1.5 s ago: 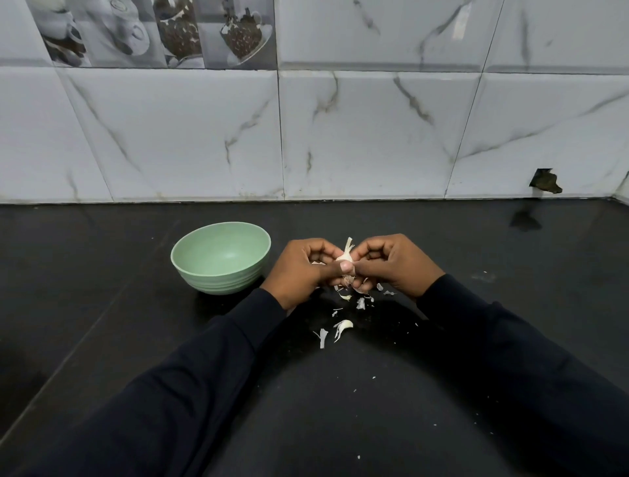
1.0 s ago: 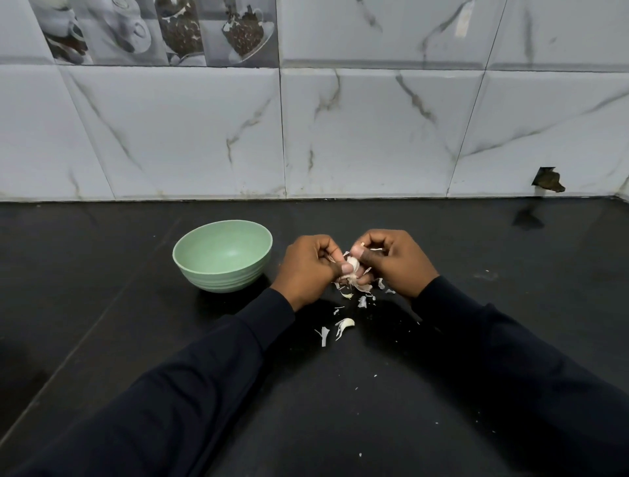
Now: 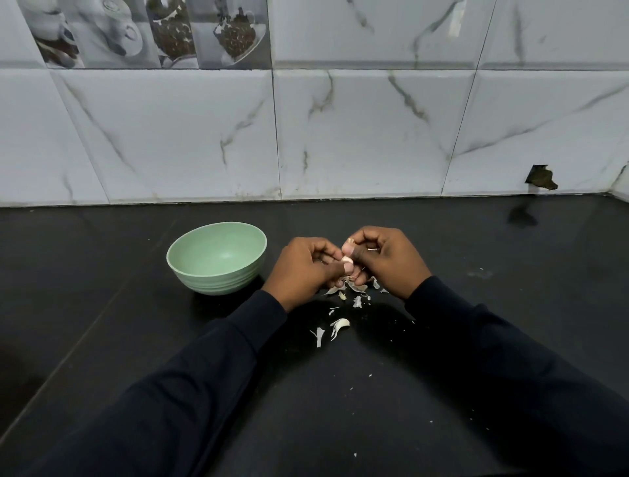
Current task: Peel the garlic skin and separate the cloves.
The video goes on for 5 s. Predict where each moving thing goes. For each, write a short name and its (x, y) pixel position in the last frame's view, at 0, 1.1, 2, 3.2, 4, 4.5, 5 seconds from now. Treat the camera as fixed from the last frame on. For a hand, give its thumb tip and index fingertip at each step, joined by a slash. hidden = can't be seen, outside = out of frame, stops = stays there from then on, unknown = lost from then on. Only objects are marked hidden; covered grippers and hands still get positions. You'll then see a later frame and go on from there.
garlic bulb: (348, 262) (343, 258) (343, 265) (347, 263) (347, 265) (349, 269) (348, 274)
left hand: (349, 267)/(342, 264) (349, 269)/(340, 263) (330, 251)/(332, 257) (341, 261)/(339, 262) (343, 268)/(337, 273) (336, 263)/(338, 269) (315, 261)/(328, 268)
right hand: (347, 247)/(349, 254) (347, 261)/(344, 259) (353, 263)/(347, 254) (356, 258)/(351, 269) (348, 264)/(348, 276) (352, 258)/(356, 270) (357, 261)/(349, 259)

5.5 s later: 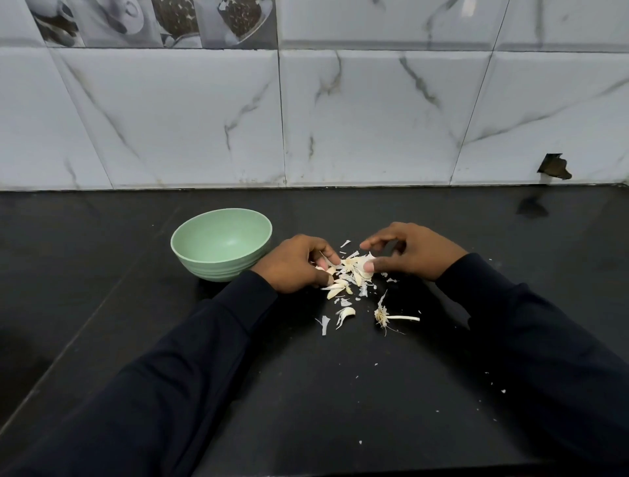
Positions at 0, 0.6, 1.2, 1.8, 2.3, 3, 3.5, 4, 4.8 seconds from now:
garlic bulb: (354, 266) (346, 268) (348, 250) (345, 248) (352, 243) (357, 245) (359, 248) (352, 246) (357, 251)
left hand: (330, 282)/(338, 265) (337, 278)/(340, 262) (348, 256)/(329, 228) (347, 245)/(337, 242) (349, 252)/(347, 239) (353, 254)/(353, 244) (352, 256)/(353, 247) (347, 252)/(345, 243) (352, 259)/(344, 251)
right hand: (365, 266)/(363, 250) (374, 279)/(371, 273) (352, 255)/(354, 248) (347, 258)/(350, 255) (356, 250)/(356, 253) (362, 251)/(362, 259) (362, 251)/(361, 259) (360, 244)/(363, 261) (353, 257)/(362, 265)

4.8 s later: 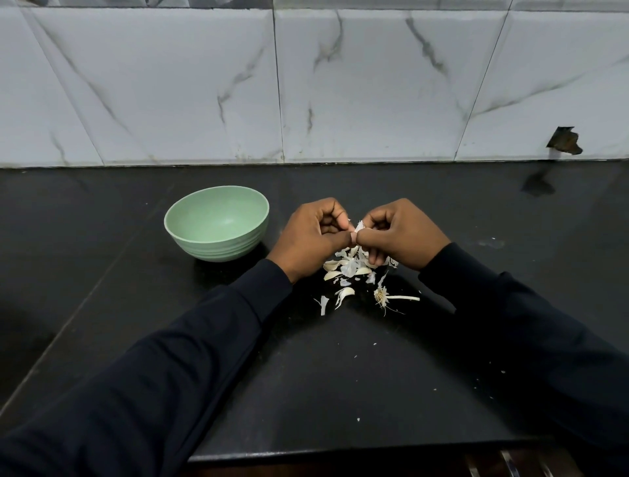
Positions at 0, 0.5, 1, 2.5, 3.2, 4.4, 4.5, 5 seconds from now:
garlic bulb: (357, 230) (359, 226) (358, 231) (376, 255) (373, 237) (362, 233) stops
left hand: (352, 239)/(344, 230) (348, 229)/(345, 229) (351, 239)/(350, 236) (360, 258)/(354, 243) (368, 237)/(359, 229) (359, 237)/(355, 227) (355, 233)/(352, 224) (354, 230)/(354, 232)
right hand: (353, 237)/(362, 245) (365, 226)/(366, 237) (361, 234)/(363, 243) (376, 270)/(370, 259) (376, 253)/(369, 233) (370, 230)/(364, 215) (365, 232)/(360, 219) (364, 240)/(363, 218)

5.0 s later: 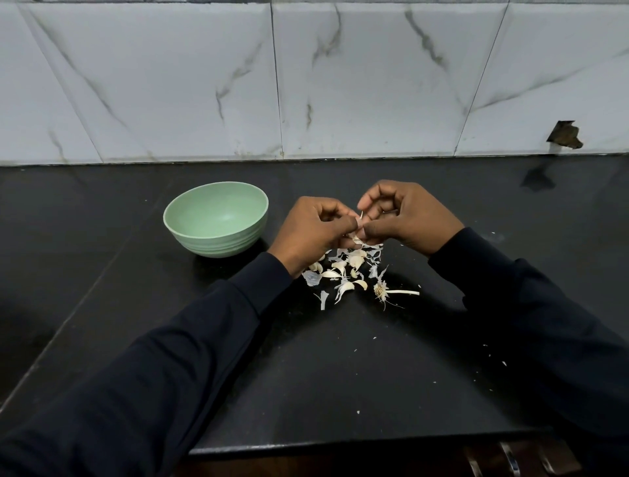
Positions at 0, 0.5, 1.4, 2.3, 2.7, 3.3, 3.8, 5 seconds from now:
garlic bulb: (359, 226) (354, 227) (351, 214) (354, 215) (353, 215) (356, 211) (359, 222) (363, 224)
left hand: (354, 224)/(353, 227) (350, 214)/(351, 222) (350, 218)/(337, 205) (359, 227)/(342, 205) (358, 227)/(339, 206) (358, 220)/(339, 204) (354, 213)/(348, 204) (362, 228)/(357, 227)
right hand: (364, 235)/(363, 213) (371, 216)/(365, 216) (358, 215)/(360, 213) (360, 219)/(360, 216) (360, 217)/(359, 216) (356, 218)/(363, 216) (375, 216)/(365, 206) (361, 208)/(368, 220)

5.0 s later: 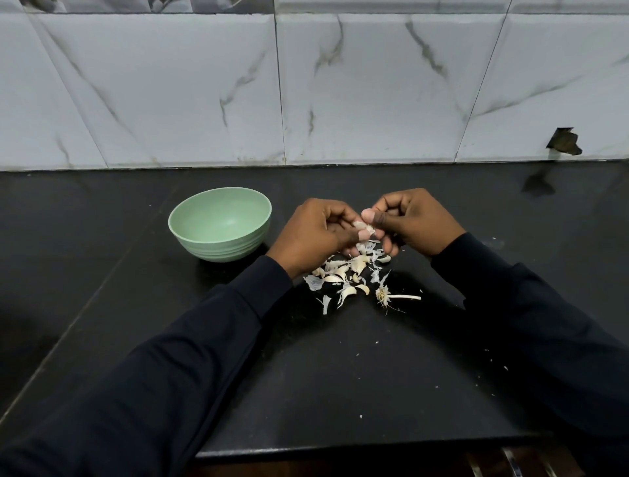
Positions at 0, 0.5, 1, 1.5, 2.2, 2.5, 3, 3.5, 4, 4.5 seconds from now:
pale garlic clove: hidden hidden hidden (385, 241) (382, 234) (374, 226) (363, 231) (346, 221) (355, 219) hidden
left hand: (364, 233)/(359, 233) (348, 230)/(349, 226) (351, 216)/(347, 225) (337, 240)/(339, 232) (338, 237)/(339, 233) (329, 235)/(343, 235) (344, 227)/(362, 239) (351, 220)/(343, 228) (353, 221)/(347, 232) (336, 196)/(330, 225)
right hand: (362, 214)/(370, 225) (358, 233)/(355, 218) (362, 224)/(361, 223) (380, 257)/(376, 246) (377, 249)/(377, 250) (376, 239)/(380, 253) (376, 235)/(379, 255) (367, 226)/(386, 250) (355, 228)/(355, 223) (358, 232)/(360, 231)

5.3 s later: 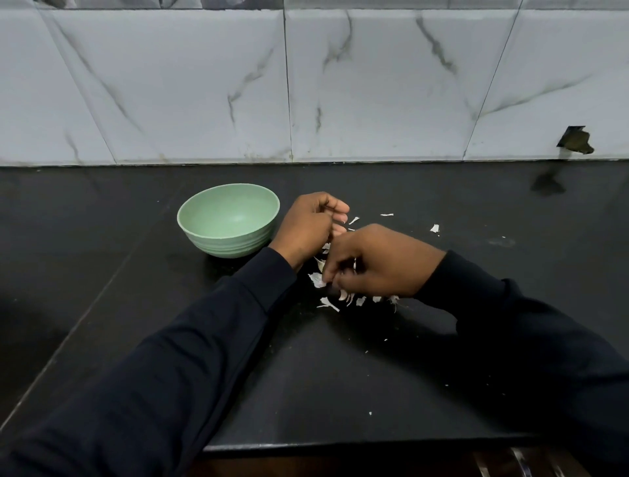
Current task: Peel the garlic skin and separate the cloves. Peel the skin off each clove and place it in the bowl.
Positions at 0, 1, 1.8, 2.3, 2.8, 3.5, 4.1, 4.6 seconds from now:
slim curved garlic clove: (329, 289) (327, 290) (465, 264) (465, 264) (465, 264) (465, 264) hidden hidden
garlic clove with loose skin: hidden hidden hidden (372, 238) (394, 222) (462, 253) hidden hidden
small garlic clove: hidden hidden hidden hidden hidden hidden (365, 253) (370, 228)
left hand: (321, 226)/(344, 215) (321, 228)/(344, 215) (360, 226)/(349, 210) (373, 234)/(361, 248) (377, 237)/(365, 244) (349, 233)/(347, 237) (368, 260)/(356, 254) (362, 225)/(362, 229)
right hand: (340, 278)/(326, 281) (340, 291)/(334, 291) (469, 246)/(471, 243) (374, 229)/(373, 227) (406, 205)/(411, 217) (471, 234)/(470, 244) (371, 254)/(367, 249) (372, 235)/(372, 237)

